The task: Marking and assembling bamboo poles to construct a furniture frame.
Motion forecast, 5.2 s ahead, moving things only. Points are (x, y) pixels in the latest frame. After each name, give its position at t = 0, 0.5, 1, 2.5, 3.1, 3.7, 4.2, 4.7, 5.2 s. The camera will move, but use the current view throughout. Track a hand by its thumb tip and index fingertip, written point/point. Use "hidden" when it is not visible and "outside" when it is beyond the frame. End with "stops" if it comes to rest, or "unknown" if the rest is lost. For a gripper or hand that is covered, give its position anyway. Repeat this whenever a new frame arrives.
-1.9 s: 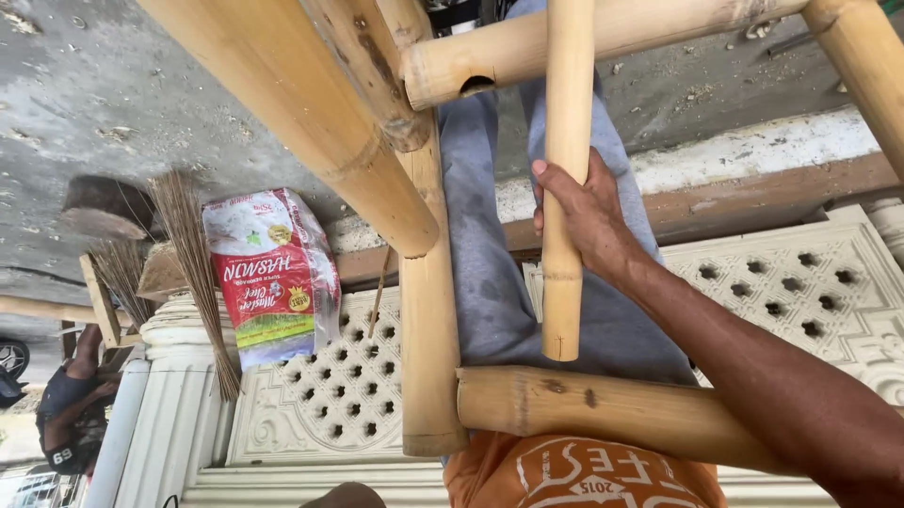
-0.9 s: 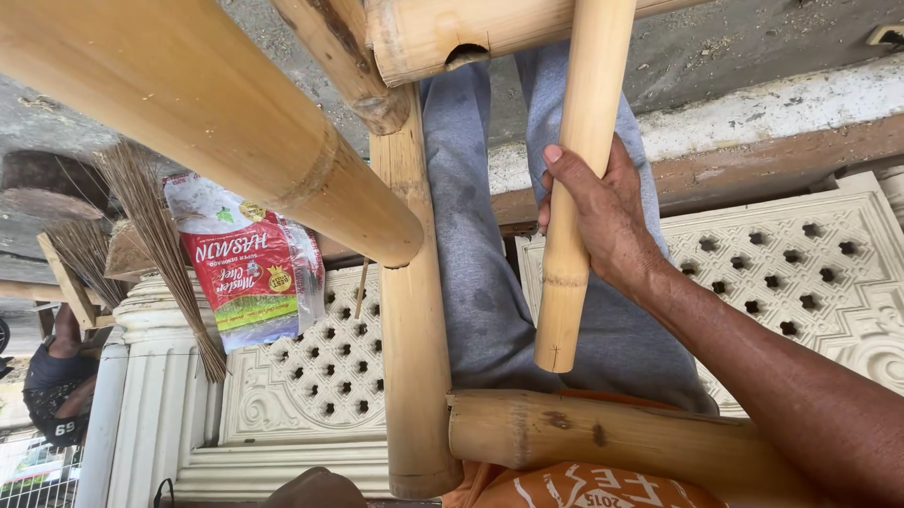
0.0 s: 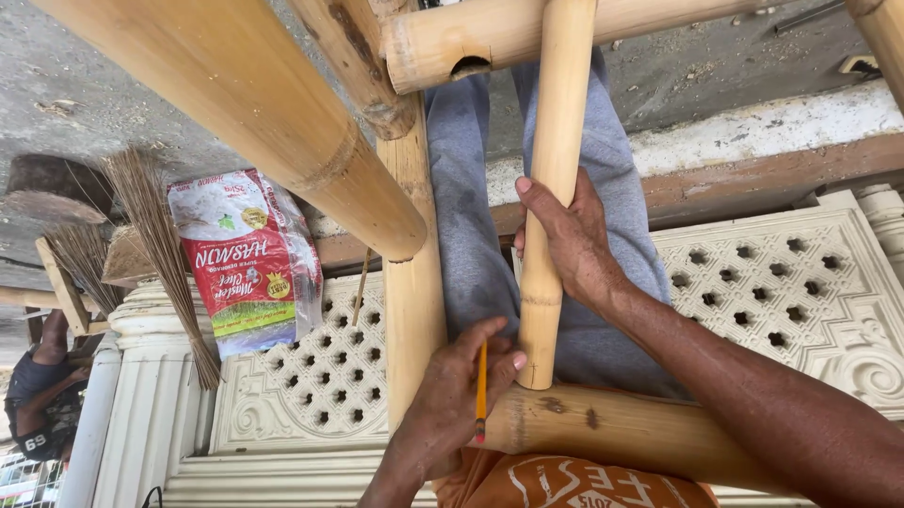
yellow pencil: (482, 388) (489, 396) (491, 398) (447, 367) (470, 364) (511, 379) (578, 371) (536, 369) (512, 372)
left hand: (518, 354)/(500, 320) (530, 377)/(523, 339) (533, 378)/(527, 338) (494, 334)/(492, 309) (503, 372)/(506, 374) (560, 390)/(552, 385) (577, 394)/(562, 392) (558, 397)/(554, 398) (528, 392)/(526, 395)

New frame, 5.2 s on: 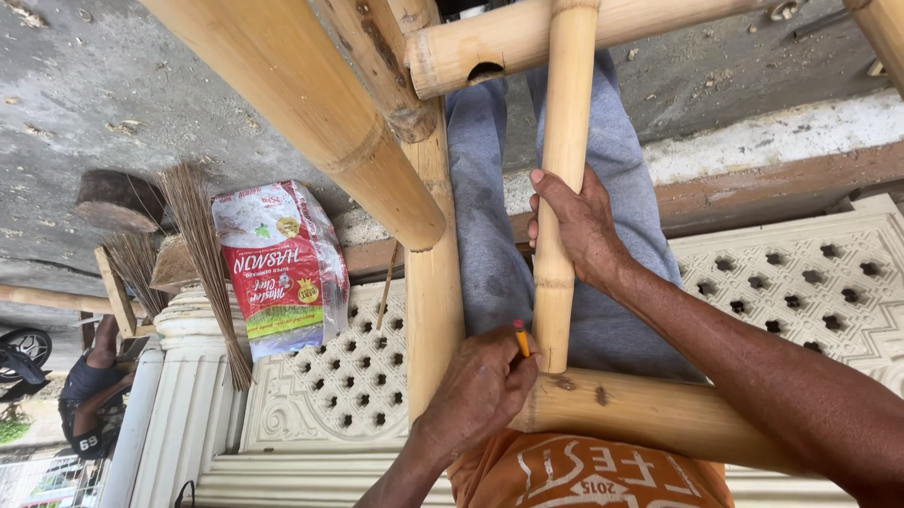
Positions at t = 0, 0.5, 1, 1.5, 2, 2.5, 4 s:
short bamboo pole: (564, 169) (564, 167) (565, 167) (563, 166) (536, 288) (534, 286) (510, 257)
short bamboo pole: (884, 37) (884, 37) (884, 37) (884, 37) (884, 37) (884, 37) outside
yellow pencil: (523, 343) (581, 339) (501, 354) (440, 355) (519, 405) (521, 386) outside
left hand: (537, 360)/(535, 365) (561, 370)/(555, 371) (535, 373)/(541, 371) (499, 349)/(509, 340) (570, 396)/(544, 365) (565, 387)/(540, 358) outside/(518, 453)
right hand: (537, 174)/(546, 176) (536, 172)/(545, 175) (536, 172)/(545, 174) (533, 172)/(541, 174) (504, 267)/(509, 273) (502, 260)/(507, 270) outside

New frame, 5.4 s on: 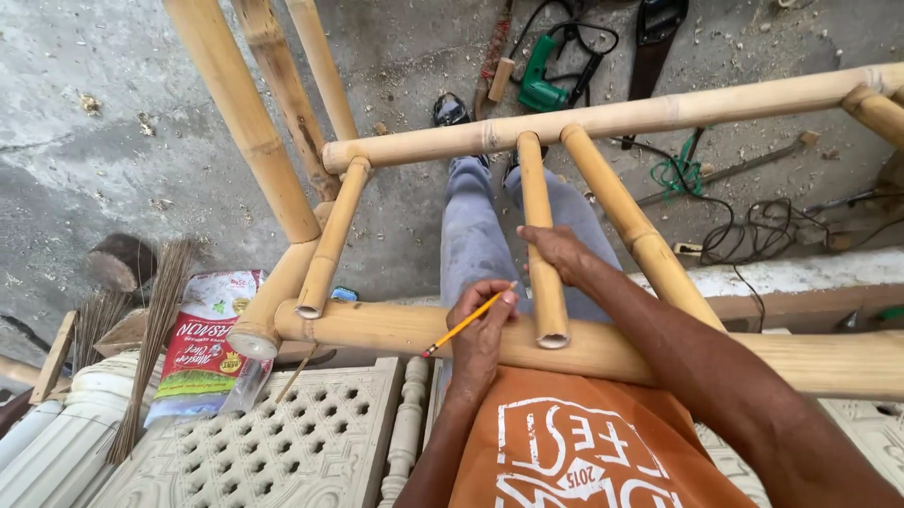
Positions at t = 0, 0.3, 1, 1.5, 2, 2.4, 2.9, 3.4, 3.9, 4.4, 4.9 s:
yellow pencil: (465, 322) (501, 325) (548, 325) (431, 317) (425, 320) (475, 311) (494, 284) stops
left hand: (509, 290)/(509, 284) (534, 287)/(536, 274) (571, 274)/(571, 276) (440, 277)/(438, 268) (463, 279)/(467, 267) (529, 305)/(529, 295) (552, 299)/(551, 297) stops

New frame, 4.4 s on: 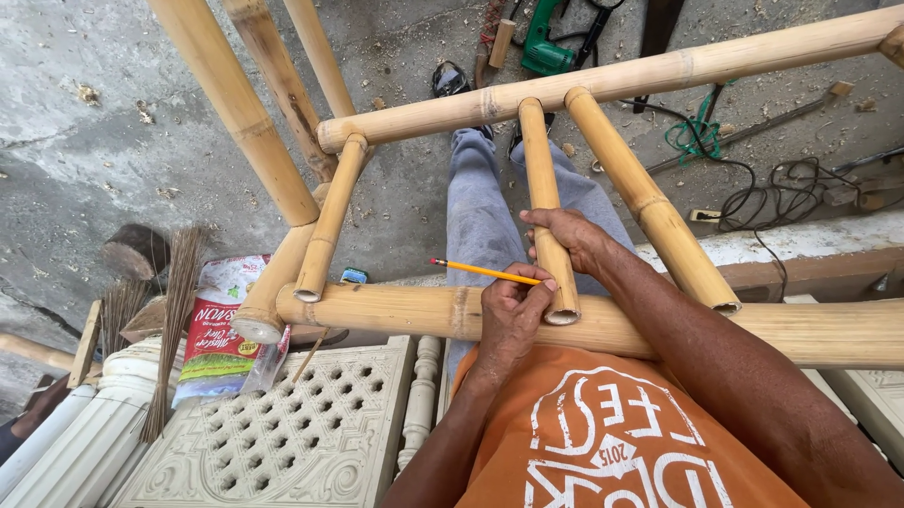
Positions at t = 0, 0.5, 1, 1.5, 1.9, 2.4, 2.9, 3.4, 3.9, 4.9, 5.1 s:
yellow pencil: (487, 272) (486, 268) (492, 268) (461, 276) (447, 290) (445, 287) (447, 281) (452, 277) stops
left hand: (550, 284)/(550, 282) (548, 281)/(548, 278) (551, 282)/(549, 280) (530, 268)/(533, 264) (526, 269)/(516, 253) (520, 271)/(511, 254) (526, 268)/(517, 254) (528, 265)/(519, 254) (525, 258)/(517, 250) stops
right hand: (524, 216)/(532, 228) (525, 216)/(533, 227) (524, 216)/(532, 226) (545, 193)/(573, 182) (549, 304)/(551, 268) (524, 314)/(523, 273) (526, 313)/(525, 273) (534, 304)/(530, 275) (524, 324)/(518, 299) (527, 321)/(529, 292) (526, 323)/(527, 303)

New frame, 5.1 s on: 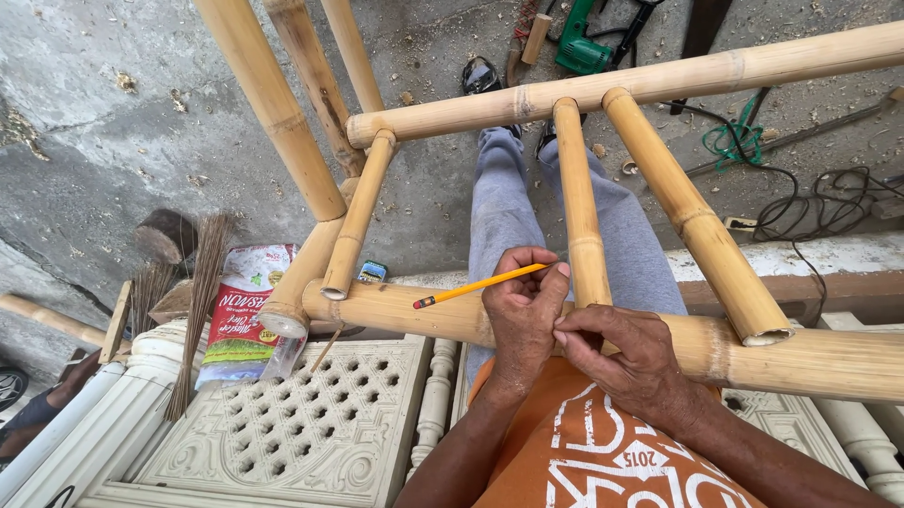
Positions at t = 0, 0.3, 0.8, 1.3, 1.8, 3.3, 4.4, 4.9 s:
yellow pencil: (482, 284) (480, 281) (479, 276) (475, 283) (487, 314) (479, 283) (440, 255) (460, 259)
left hand: (563, 267)/(552, 259) (563, 265)/(554, 258) (564, 260)/(554, 253) (561, 254)/(548, 246) (557, 251)/(535, 240) (558, 231)/(535, 215) (484, 201)/(502, 197) (488, 216)/(505, 212)
right hand: (563, 339)/(565, 319) (562, 337)/(564, 307) (560, 333)/(564, 308) (565, 326)/(570, 304) (567, 316)/(573, 305) (566, 298)/(570, 288) (576, 203)/(619, 179) (572, 220)/(582, 227)

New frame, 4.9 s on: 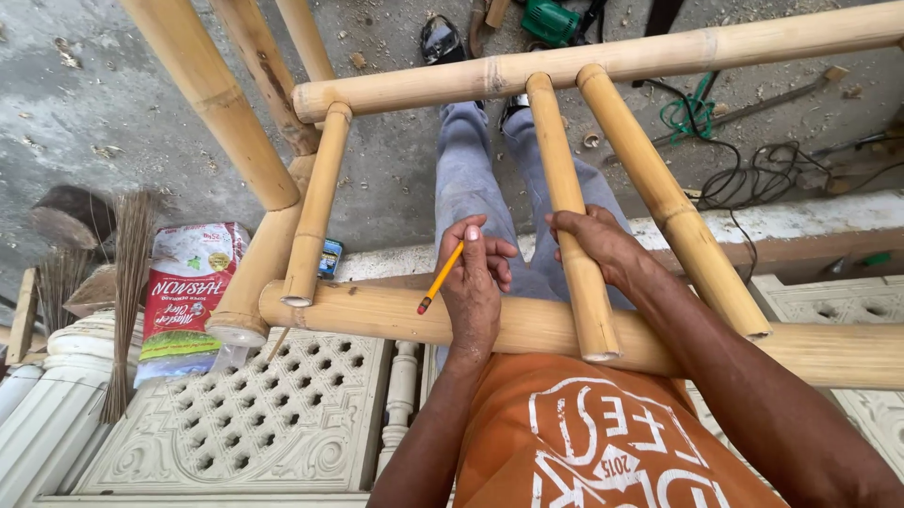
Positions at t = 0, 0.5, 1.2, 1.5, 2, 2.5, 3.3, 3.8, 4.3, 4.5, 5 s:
short bamboo pole: (568, 212) (551, 220) (585, 144) (558, 136) (579, 118) (591, 139) (593, 134) (595, 135) (593, 133) (595, 127) (598, 143)
yellow pencil: (442, 275) (471, 288) (513, 277) (529, 247) (547, 227) (561, 242) (554, 226) (556, 219) (534, 217) (525, 218) (547, 236)
left hand: (473, 229)/(488, 222) (494, 236)/(499, 230) (553, 245)/(552, 239) (570, 231)/(551, 213) (587, 207)/(566, 196) (594, 223)/(580, 223) (593, 206)/(580, 211) (600, 206)/(586, 213) (578, 187)/(574, 201) (569, 186)/(564, 198) (601, 219)/(589, 226)
right hand: (550, 219)/(559, 224) (535, 227)/(537, 237) (559, 160)/(583, 149) (537, 143)/(555, 136) (550, 91)/(564, 93) (566, 126)/(575, 133) (576, 101)/(588, 110) (574, 109)/(586, 113) (574, 97)/(586, 108) (575, 95)/(590, 105) (578, 100)/(591, 112)

